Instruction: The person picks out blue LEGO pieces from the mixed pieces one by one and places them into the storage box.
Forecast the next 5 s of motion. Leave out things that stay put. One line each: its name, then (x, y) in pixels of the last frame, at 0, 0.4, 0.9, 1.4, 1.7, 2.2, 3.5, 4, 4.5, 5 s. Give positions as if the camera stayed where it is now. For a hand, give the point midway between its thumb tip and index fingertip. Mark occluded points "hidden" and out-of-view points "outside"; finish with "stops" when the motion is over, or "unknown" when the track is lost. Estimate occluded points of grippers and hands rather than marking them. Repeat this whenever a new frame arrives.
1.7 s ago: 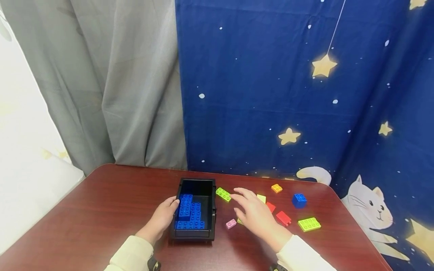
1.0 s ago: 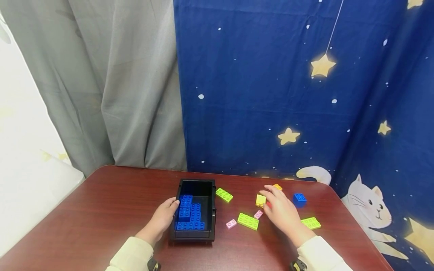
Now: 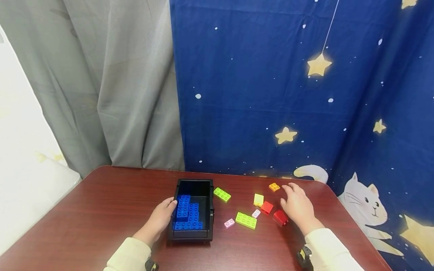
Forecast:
small blue square LEGO brick: (297, 198) (297, 198) (297, 198) (295, 198) (295, 198) (295, 198) (295, 199) (295, 199) (289, 195) (275, 190)
right hand: (280, 194) (283, 196) (286, 197) (289, 199) (291, 198) (292, 197) (292, 199) (290, 199) (286, 194) (273, 190)

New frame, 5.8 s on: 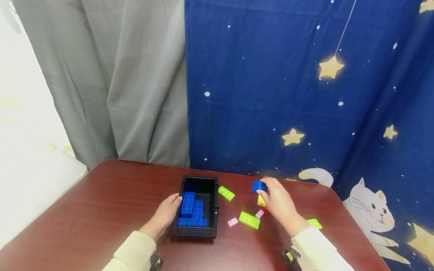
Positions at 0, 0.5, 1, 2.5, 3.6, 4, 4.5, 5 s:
small blue square LEGO brick: (260, 187) (243, 184) (225, 186) (203, 189) (199, 192) (198, 192) (197, 194) hidden
right hand: (256, 187) (239, 186) (221, 187) (198, 189) (193, 191) (192, 193) stops

